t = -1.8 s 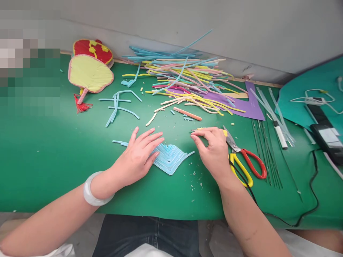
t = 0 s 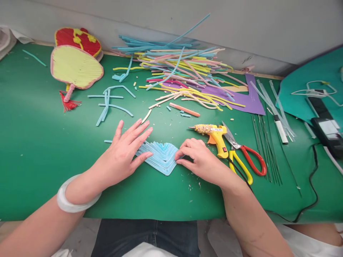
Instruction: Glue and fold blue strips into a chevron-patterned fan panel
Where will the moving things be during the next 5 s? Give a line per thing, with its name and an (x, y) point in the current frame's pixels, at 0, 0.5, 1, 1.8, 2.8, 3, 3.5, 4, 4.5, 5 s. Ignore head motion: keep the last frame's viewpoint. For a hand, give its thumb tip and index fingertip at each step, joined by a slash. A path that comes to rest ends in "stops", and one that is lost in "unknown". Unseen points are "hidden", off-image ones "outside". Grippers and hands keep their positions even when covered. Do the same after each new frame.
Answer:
light blue chevron fan panel: (162, 156) (162, 156) (160, 156) (152, 150) (146, 147) stops
left hand: (150, 152)/(157, 130) (140, 141)/(144, 125) (133, 133)/(128, 144) (167, 164)/(172, 163) (163, 160)/(166, 157) (162, 159)/(165, 160) (162, 161)/(163, 159) (162, 161)/(163, 163) (162, 155)/(166, 151) (162, 159)/(168, 154)
right hand: (177, 160)/(176, 162) (177, 157)/(177, 162) (178, 157)/(178, 162) (170, 159)/(169, 162) (167, 159)/(163, 157) (166, 160)/(162, 158) (166, 158)/(164, 162) (169, 157)/(166, 160) (192, 138)/(190, 134) (209, 130)/(194, 132)

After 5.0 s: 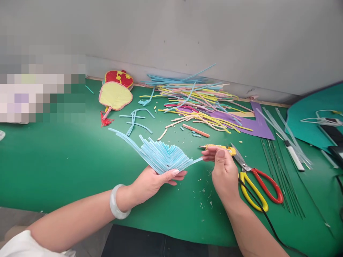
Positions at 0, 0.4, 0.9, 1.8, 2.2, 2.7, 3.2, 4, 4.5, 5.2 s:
light blue chevron fan panel: (166, 158) (168, 159) (180, 154) (180, 157) (180, 157) (186, 157) (175, 147) (177, 158) (176, 158) (174, 159)
left hand: (180, 171)/(183, 168) (184, 174)/(186, 169) (171, 155)/(172, 155) (167, 151)/(172, 155) (167, 151)/(172, 156) (179, 175)/(179, 154) (169, 156)/(171, 151) (175, 162)/(179, 160) (174, 161)/(177, 163) (173, 159)/(174, 165)
right hand: (219, 150)/(206, 151) (182, 172)/(172, 169) (192, 156)/(183, 155) (186, 159)/(179, 156) (187, 160)/(179, 157) (185, 167)/(184, 152) (176, 183)/(168, 167) (186, 161)/(186, 169) (187, 161)/(186, 170) (189, 167)/(188, 167)

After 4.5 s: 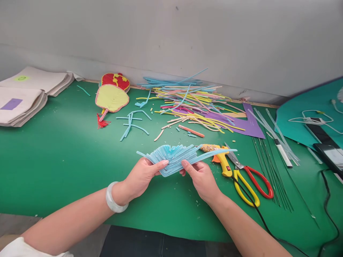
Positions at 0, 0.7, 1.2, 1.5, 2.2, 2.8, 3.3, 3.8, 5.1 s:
light blue chevron fan panel: (171, 158) (170, 158) (170, 162) (171, 163) (172, 163) (169, 164) (167, 160) (159, 150) (169, 160)
left hand: (170, 160)/(173, 162) (169, 158)/(170, 165) (173, 164)/(175, 167) (175, 165)/(172, 172) (174, 166)/(174, 170) (174, 166)/(173, 167) (170, 160)/(169, 160) (158, 149)/(157, 149) (171, 162)/(174, 162)
right hand: (181, 160)/(182, 169) (184, 165)/(183, 166) (180, 165)/(178, 160) (181, 165)/(179, 165) (182, 166)/(180, 166) (179, 167)/(177, 169) (198, 160)/(197, 159) (235, 148)/(235, 148) (178, 164)/(178, 163)

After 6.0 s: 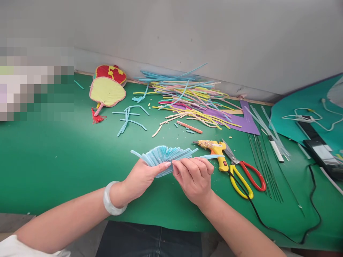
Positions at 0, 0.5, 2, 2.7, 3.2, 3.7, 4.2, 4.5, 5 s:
light blue chevron fan panel: (166, 157) (164, 155) (153, 143) (161, 149) (166, 156) (165, 155) (159, 148) (157, 146) (159, 148)
left hand: (174, 162)/(175, 155) (170, 158)/(171, 152) (158, 143)/(155, 135) (165, 155)/(165, 149) (174, 163)/(179, 154) (170, 158)/(174, 148) (163, 152)/(165, 142) (160, 150)/(162, 144) (162, 154)/(165, 148)
right hand: (174, 163)/(173, 163) (193, 154)/(193, 153) (253, 149)/(249, 153) (202, 148)/(201, 146) (174, 159)/(177, 159) (192, 154)/(193, 156) (237, 143)/(239, 148) (238, 143)/(232, 150) (202, 150)/(202, 150)

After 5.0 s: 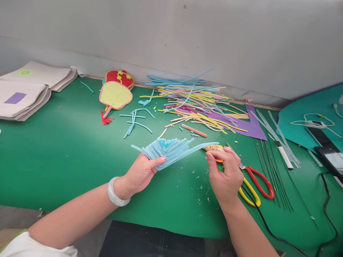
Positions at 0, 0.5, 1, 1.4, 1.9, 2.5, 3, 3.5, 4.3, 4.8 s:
light blue chevron fan panel: (166, 151) (165, 155) (164, 159) (165, 158) (165, 152) (169, 157) (167, 155) (163, 150) (150, 138) (180, 163)
left hand: (169, 157)/(171, 150) (171, 163)/(173, 160) (174, 167)/(179, 155) (173, 164)/(177, 157) (165, 153)/(169, 146) (172, 160)/(176, 156) (167, 157)/(173, 152) (162, 151)/(166, 145) (150, 142)/(150, 129) (168, 170)/(180, 162)
right hand: (208, 154)/(208, 154) (170, 160)/(166, 158) (168, 159)/(167, 161) (172, 158)/(170, 163) (206, 146)/(206, 147) (176, 151)/(179, 145) (211, 141)/(209, 144) (193, 144)/(193, 139) (176, 157)/(176, 142) (228, 132)/(215, 131)

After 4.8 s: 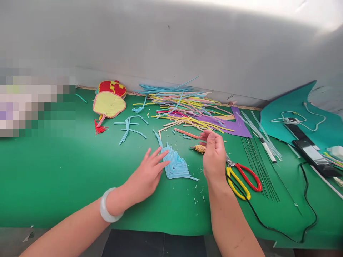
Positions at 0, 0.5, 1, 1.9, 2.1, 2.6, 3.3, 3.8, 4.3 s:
light blue chevron fan panel: (174, 164) (173, 168) (174, 167) (153, 137) (156, 145) (164, 156) (164, 173) stops
left hand: (163, 172)/(174, 164) (166, 182)/(166, 176) (162, 178)/(169, 171) (137, 146)/(141, 138) (139, 152)/(145, 142) (148, 160)/(159, 153) (173, 212)/(174, 190) (172, 211)/(175, 189) (172, 209)/(175, 189)
right hand: (213, 133)/(204, 132) (226, 148)/(216, 142) (174, 246)/(168, 206) (131, 202)/(130, 175) (141, 168)/(141, 151) (181, 164)/(181, 152) (189, 177)/(175, 164) (199, 183)/(184, 174) (204, 186)/(191, 180)

